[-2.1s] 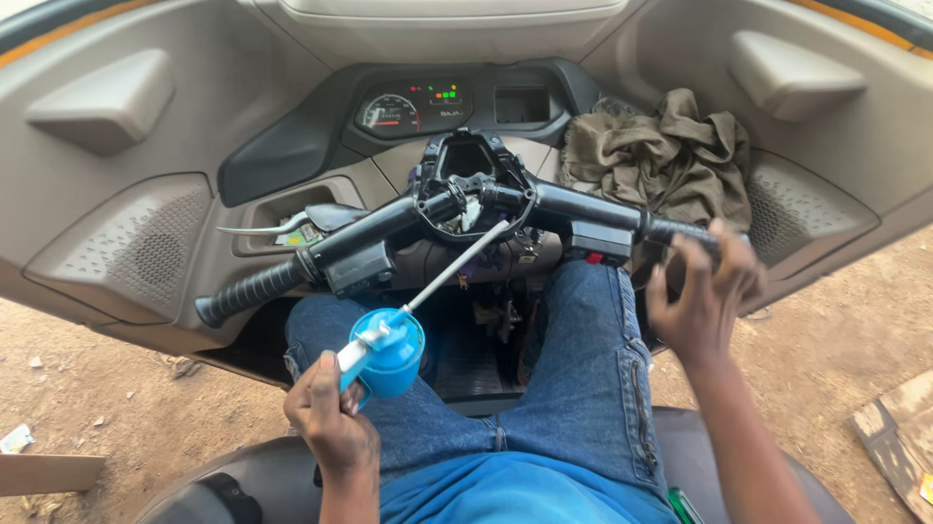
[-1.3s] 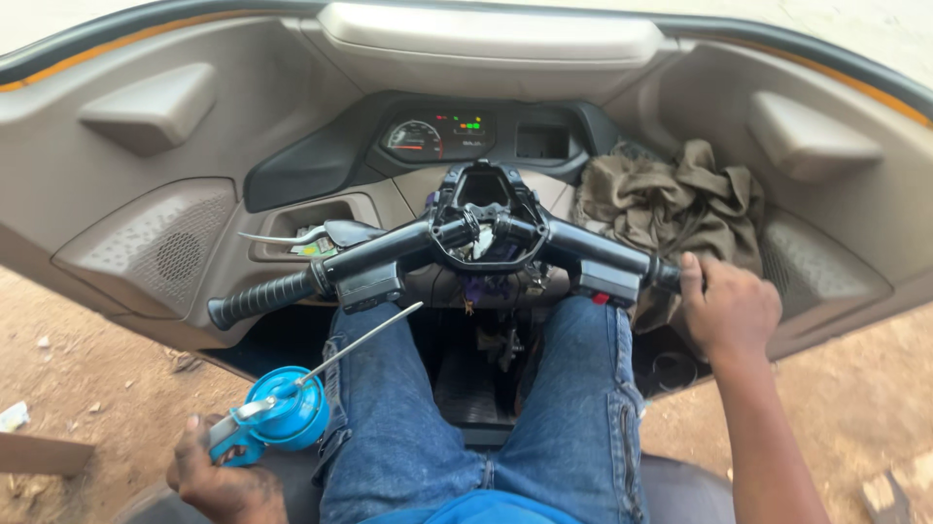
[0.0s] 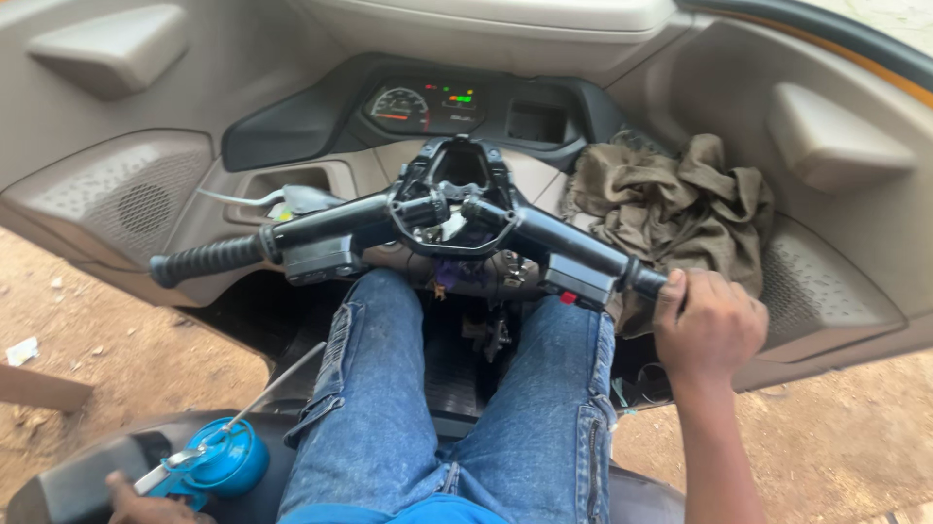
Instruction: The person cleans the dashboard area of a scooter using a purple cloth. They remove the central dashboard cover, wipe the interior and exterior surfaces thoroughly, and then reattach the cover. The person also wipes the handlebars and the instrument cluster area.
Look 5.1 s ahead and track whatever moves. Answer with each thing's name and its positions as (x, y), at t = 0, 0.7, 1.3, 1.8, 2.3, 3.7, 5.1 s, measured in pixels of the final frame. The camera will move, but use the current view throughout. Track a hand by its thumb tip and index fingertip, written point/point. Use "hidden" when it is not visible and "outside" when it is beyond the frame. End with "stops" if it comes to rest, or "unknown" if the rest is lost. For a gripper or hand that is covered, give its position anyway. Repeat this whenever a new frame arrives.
blue oil can with long spout: (226, 457) (219, 480) (227, 485) (227, 485) (227, 485) hidden hidden
grey and black plastic handlebar cover: (95, 480) (95, 480) (95, 480) (95, 480) (81, 521) (471, 222) (470, 217)
left hand: (102, 477)/(152, 461) (110, 438)/(104, 464) (176, 447)/(119, 449) (176, 450)/(97, 431) (105, 421)/(88, 449) (422, 228)/(411, 225) (473, 196)/(465, 131)
right hand: (678, 272)/(683, 284) (675, 276)/(681, 288) (674, 280)/(681, 293) (685, 281)/(690, 291) (710, 292)/(713, 314) (492, 263)/(552, 196) (523, 163)/(546, 131)

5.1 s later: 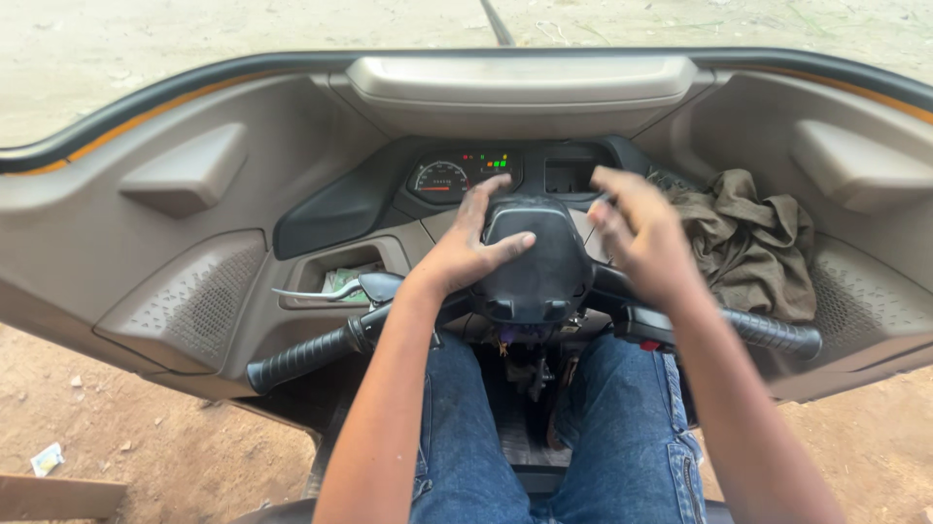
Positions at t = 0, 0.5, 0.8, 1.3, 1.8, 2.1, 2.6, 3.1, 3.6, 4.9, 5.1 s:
grey and black plastic handlebar cover: (532, 262) (530, 261) (535, 251) (528, 273) (527, 260) (515, 257) (526, 273) (529, 197) (543, 431) (232, 387) (234, 393)
left hand: (531, 242)/(507, 178) (536, 267)/(491, 177) (525, 215)/(485, 172) (474, 199)/(484, 191) (486, 176)/(492, 172) (478, 183)/(487, 184) (483, 186)/(495, 187) (512, 141)/(453, 91) (379, 383)/(452, 277) (80, 507)/(126, 348) (97, 505)/(136, 364)
right hand: (588, 209)/(596, 173) (509, 181)/(490, 187) (531, 149)/(527, 155) (524, 151)/(546, 105) (579, 138)/(571, 139) (550, 140)/(535, 164) (525, 178)/(537, 154) (629, 106)/(596, 97) outside (512, 309)/(528, 285) (526, 296)/(525, 291)

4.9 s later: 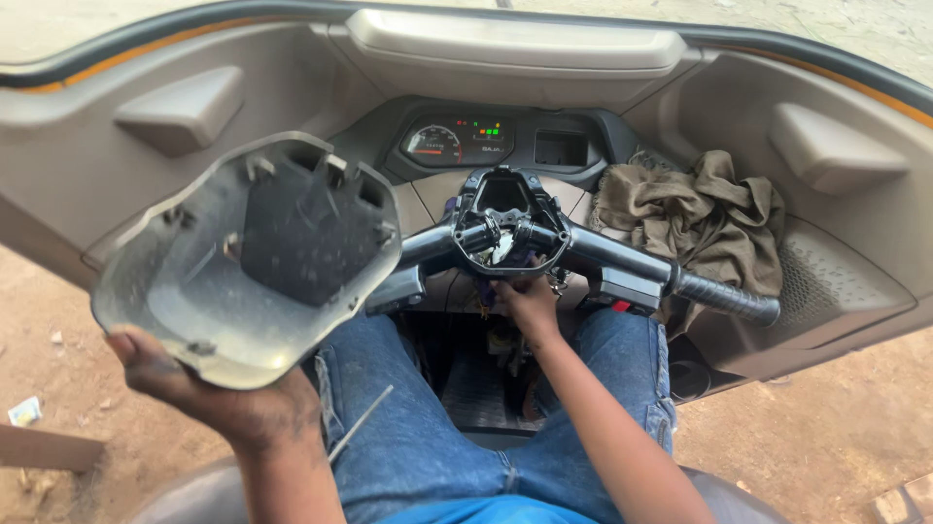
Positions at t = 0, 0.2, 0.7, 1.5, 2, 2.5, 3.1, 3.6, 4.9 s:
grey and black plastic handlebar cover: (251, 262) (252, 276) (255, 292) (273, 298) (267, 302) (335, 296) (402, 283) (450, 240) (496, 179)
purple cloth: (493, 290) (497, 288) (490, 294) (499, 280) (531, 307) (580, 352) (492, 361) (477, 290) (468, 314)
left hand: (116, 351)/(150, 248) (127, 358)/(155, 269) (133, 367)/(180, 284) (161, 361)/(197, 293) (163, 359)/(197, 297) (276, 334)/(291, 267) (351, 336)/(351, 233) (426, 300)/(419, 200) (443, 231)/(449, 145)
right hand: (498, 283)/(515, 263) (512, 273)/(511, 270) (526, 285)/(504, 265) (475, 310)/(486, 281) (542, 298)/(543, 285) (569, 319)/(560, 305) (478, 353)/(463, 319) (495, 331)/(473, 294) (495, 333)/(471, 299)

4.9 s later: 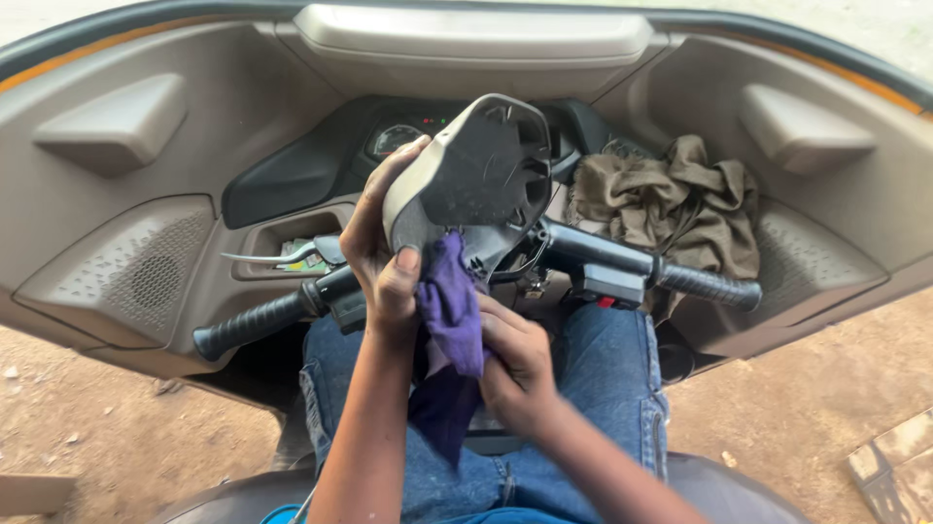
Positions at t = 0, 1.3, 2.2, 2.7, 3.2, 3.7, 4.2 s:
grey and black plastic handlebar cover: (469, 192) (428, 195) (389, 221) (351, 227) (343, 230) (340, 242) (350, 240)
purple cloth: (449, 335) (519, 304) (482, 281) (497, 256) (493, 249) (518, 236) (500, 228)
left hand: (415, 254)/(417, 156) (365, 249)/(363, 146) (316, 272)/(320, 165) (271, 282)/(278, 173) (269, 284)/(271, 179) (272, 289)/(277, 188) (273, 285)/(285, 186)
right hand: (479, 349)/(452, 317) (554, 293)/(540, 256) (562, 258)/(503, 245) (558, 231)/(496, 227) (501, 234)/(502, 225) (524, 187)/(526, 197) (551, 146)/(505, 151)

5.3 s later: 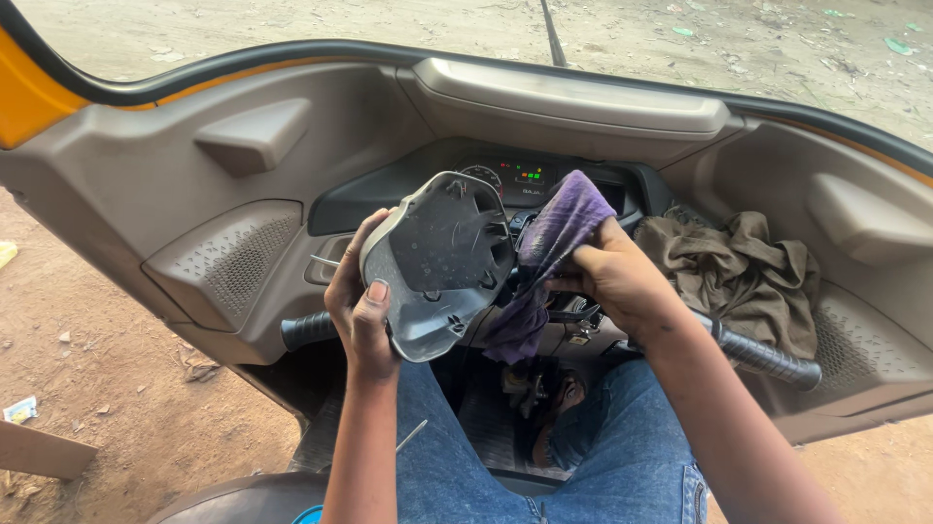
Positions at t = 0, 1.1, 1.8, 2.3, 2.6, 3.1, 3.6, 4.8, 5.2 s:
grey and black plastic handlebar cover: (439, 263) (460, 254) (510, 246) (526, 249) (535, 253) (536, 249) (539, 255) (550, 275) (567, 292)
purple cloth: (551, 255) (522, 313) (519, 364) (526, 353) (533, 325) (538, 310) (520, 302) (532, 322) (540, 334)
left hand: (382, 289)/(387, 215) (414, 289)/(409, 203) (469, 310)/(461, 206) (500, 301)/(487, 207) (514, 299)/(500, 209) (501, 280)/(502, 196) (474, 283)/(488, 206) (494, 287)/(505, 224) (493, 296)/(516, 246)
right hand: (566, 250)/(559, 205) (525, 335)/(525, 324) (523, 385)/(508, 366) (527, 380)/(512, 353) (527, 345)/(510, 320) (529, 329)/(515, 283) (516, 314)/(501, 318) (522, 368)/(524, 366) (530, 387)/(535, 371)

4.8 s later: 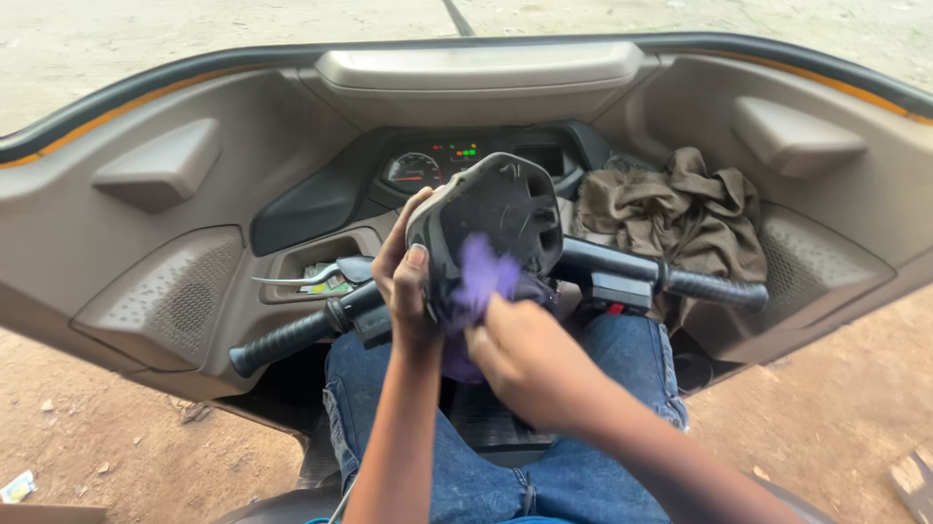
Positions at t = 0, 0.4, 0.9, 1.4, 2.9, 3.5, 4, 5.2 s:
grey and black plastic handlebar cover: (487, 239) (513, 252) (523, 261) (521, 249) (532, 221) (529, 239) (534, 258) (518, 214)
purple cloth: (483, 288) (492, 298) (504, 287) (497, 267) (499, 259) (526, 225) (494, 251) (497, 292)
left hand: (428, 262)/(437, 196) (437, 270)/(458, 216) (423, 251)/(468, 237) (405, 226)/(435, 240) (427, 244)/(465, 186) (418, 249)/(470, 184) (415, 239)/(481, 191) (428, 217)/(466, 162)
right hand: (480, 335)/(484, 333) (489, 352)/(494, 335) (531, 308)/(513, 293) (501, 307)/(512, 294) (480, 322)/(481, 302) (515, 286)/(526, 267) (493, 312)/(475, 287) (524, 357)/(506, 352)

